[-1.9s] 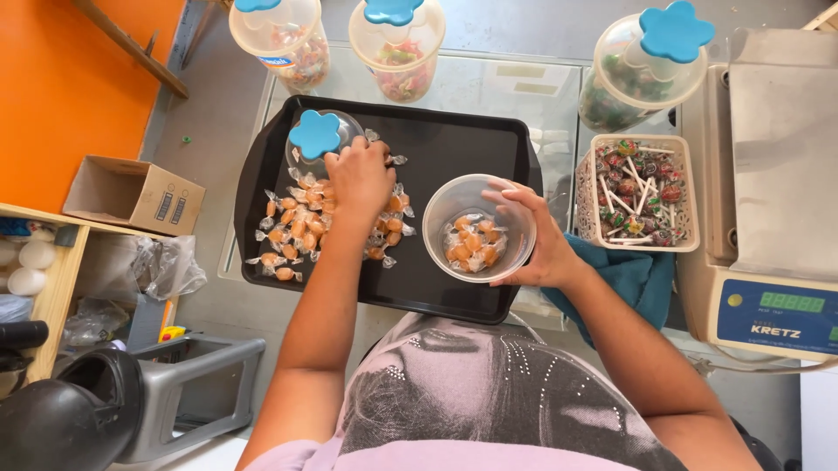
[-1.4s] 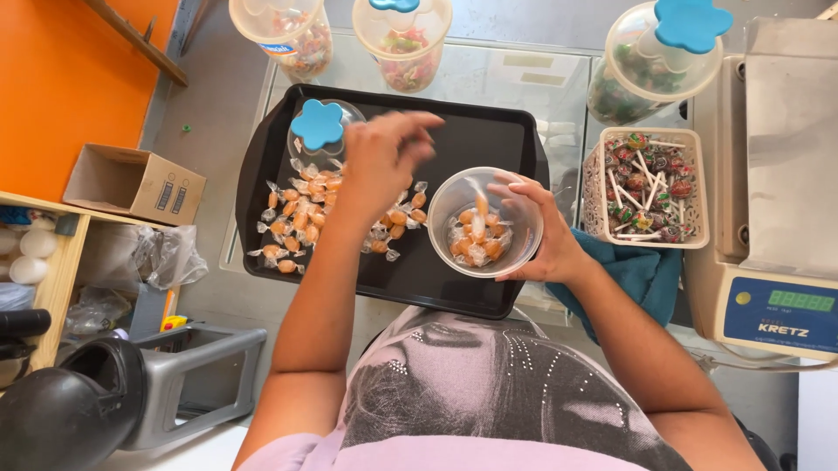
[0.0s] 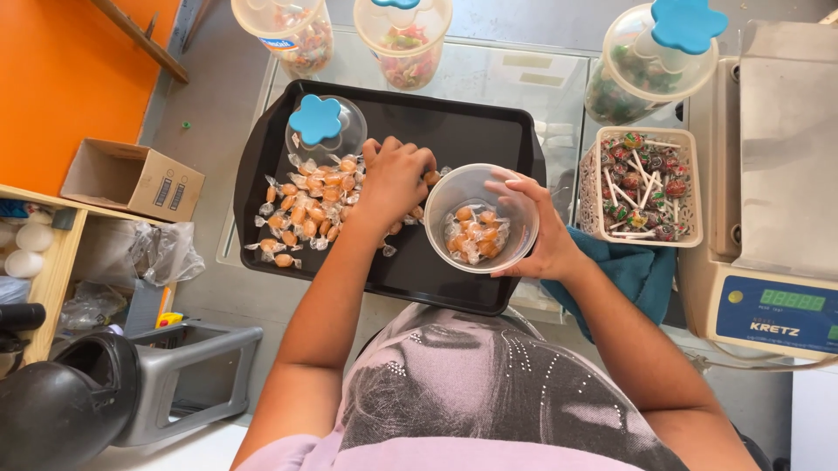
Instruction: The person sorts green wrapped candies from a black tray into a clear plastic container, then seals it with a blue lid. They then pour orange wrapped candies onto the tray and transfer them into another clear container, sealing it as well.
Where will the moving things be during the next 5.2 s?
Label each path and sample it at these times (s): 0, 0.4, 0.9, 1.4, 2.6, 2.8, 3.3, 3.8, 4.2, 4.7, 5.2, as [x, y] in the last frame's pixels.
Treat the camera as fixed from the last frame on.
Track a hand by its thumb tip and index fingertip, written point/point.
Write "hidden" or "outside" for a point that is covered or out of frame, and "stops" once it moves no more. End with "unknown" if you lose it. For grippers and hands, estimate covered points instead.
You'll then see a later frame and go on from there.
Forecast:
left hand: [421, 184]/[425, 176] [431, 165]/[427, 156] [405, 161]/[408, 148] [445, 170]/[440, 151] [440, 218]/[428, 210] [430, 162]/[433, 157] [413, 175]/[413, 161] [374, 141]/[377, 130] [402, 166]/[398, 160] [415, 158]/[419, 143] [457, 177]/[459, 155]

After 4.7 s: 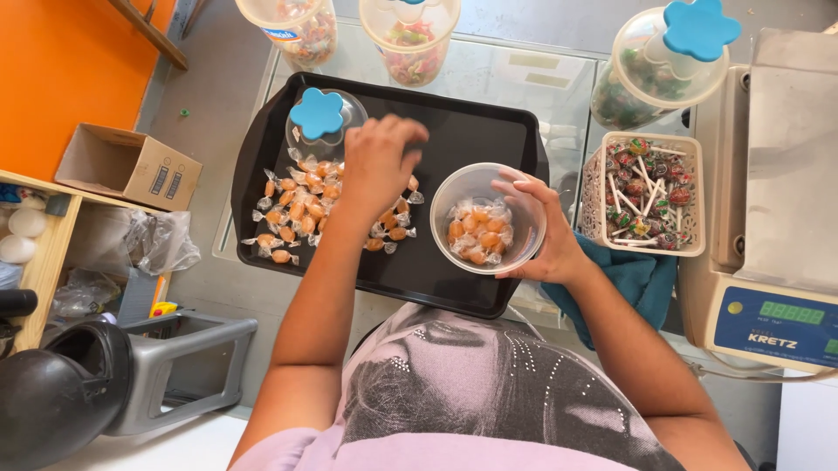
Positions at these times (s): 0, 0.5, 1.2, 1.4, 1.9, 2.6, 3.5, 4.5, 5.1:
left hand: [417, 157]/[422, 142] [461, 180]/[463, 158] [435, 160]/[445, 148] [378, 158]/[377, 145] [394, 174]/[385, 156] [397, 210]/[395, 194] [394, 211]/[394, 203] [420, 173]/[421, 168] [418, 212]/[428, 168]

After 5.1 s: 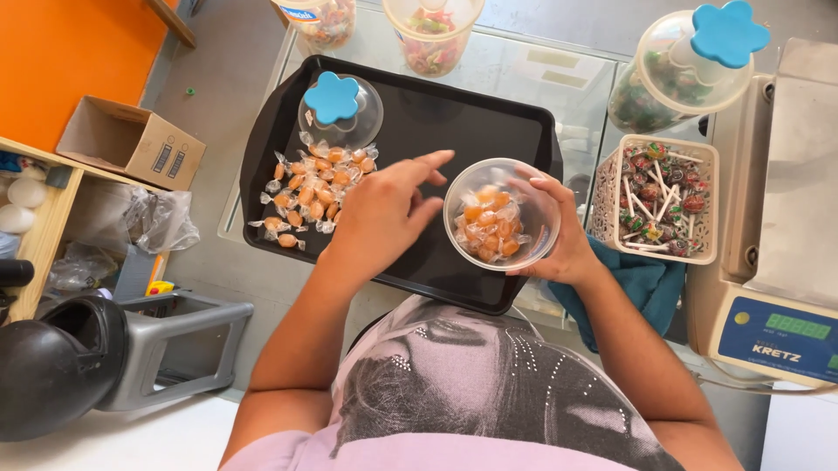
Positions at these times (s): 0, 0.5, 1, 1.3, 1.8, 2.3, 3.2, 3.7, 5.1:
orange wrapped candy: hidden hidden hidden hidden hidden [379, 242] [400, 252] stops
left hand: [434, 205]/[448, 160] [439, 194]/[435, 173] [400, 198]/[397, 185] [463, 182]/[472, 141] [381, 204]/[381, 174] [376, 192]/[322, 150] [430, 178]/[420, 161] [466, 142]/[471, 136] [400, 193]/[397, 165]

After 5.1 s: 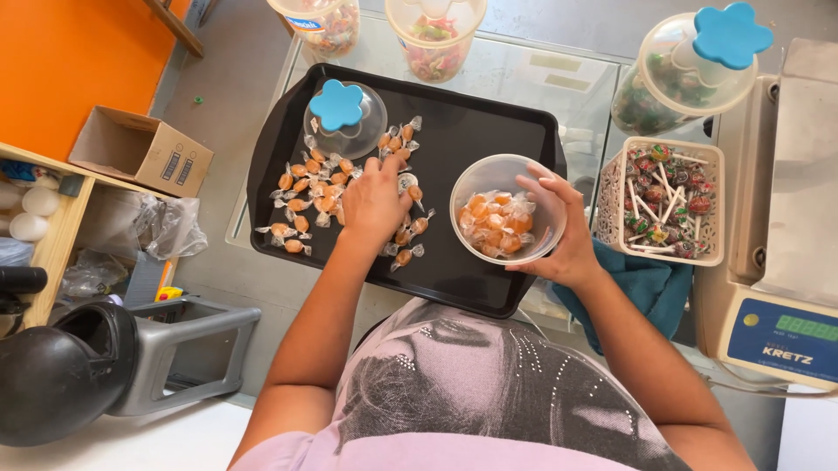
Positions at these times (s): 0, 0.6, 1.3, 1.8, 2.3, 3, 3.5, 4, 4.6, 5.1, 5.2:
orange wrapped candy: [407, 132] [407, 132] [407, 132] [407, 132] [407, 132] [407, 132] [404, 125] [437, 170] hidden hidden hidden
orange wrapped candy: hidden hidden hidden [403, 156] [433, 164] [441, 169] hidden hidden hidden hidden hidden
left hand: [404, 197]/[401, 170] [404, 168]/[400, 153] [444, 162]/[447, 143] [406, 159]/[399, 143] [407, 164]/[416, 153] [429, 164]/[432, 167] [409, 121]/[411, 102] [440, 182]/[449, 124] [463, 166]/[471, 133] [411, 199]/[412, 197] [417, 174]/[418, 171]

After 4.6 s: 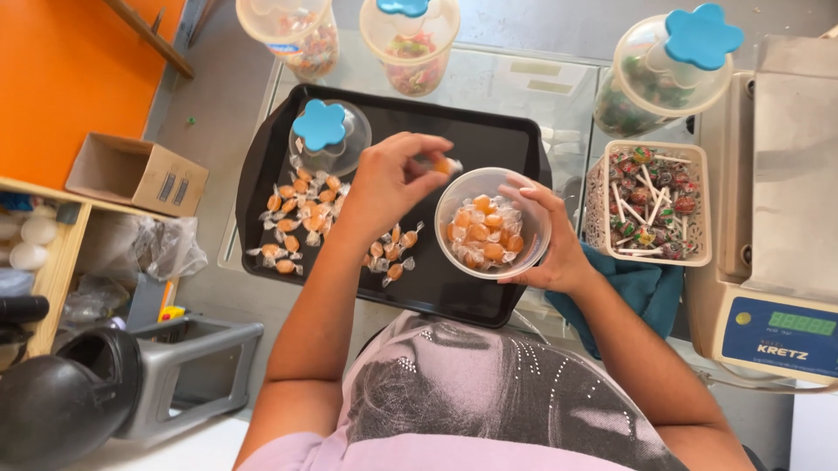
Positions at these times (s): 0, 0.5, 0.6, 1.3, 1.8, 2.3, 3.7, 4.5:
left hand: [445, 181]/[451, 148] [399, 213]/[399, 211] [401, 189]/[402, 186] [379, 222]/[381, 211] [410, 231]/[404, 215] [443, 211]/[440, 169] [433, 200]/[425, 164] [414, 250]/[395, 232]

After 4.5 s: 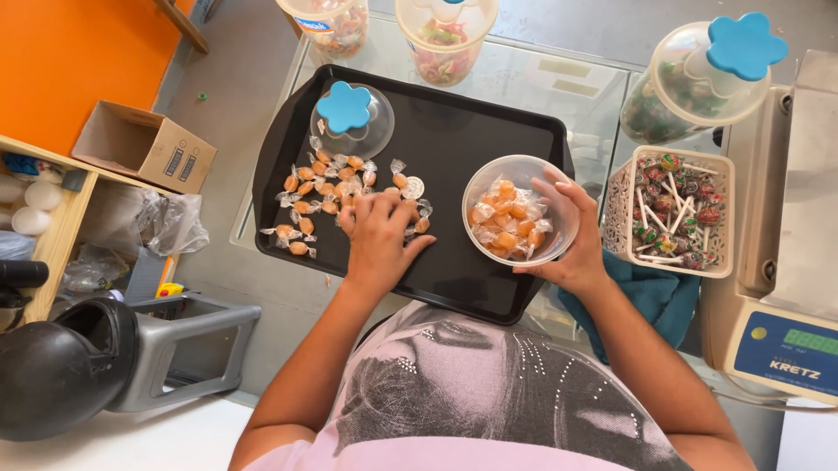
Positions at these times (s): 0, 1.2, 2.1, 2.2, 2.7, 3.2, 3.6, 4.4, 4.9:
left hand: [430, 243]/[413, 224] [431, 198]/[419, 188] [400, 171]/[407, 152] [387, 189]/[386, 176] [424, 183]/[443, 152] [457, 186]/[470, 152] [368, 186]/[372, 164] [422, 174]/[423, 162] [520, 205]/[542, 186]

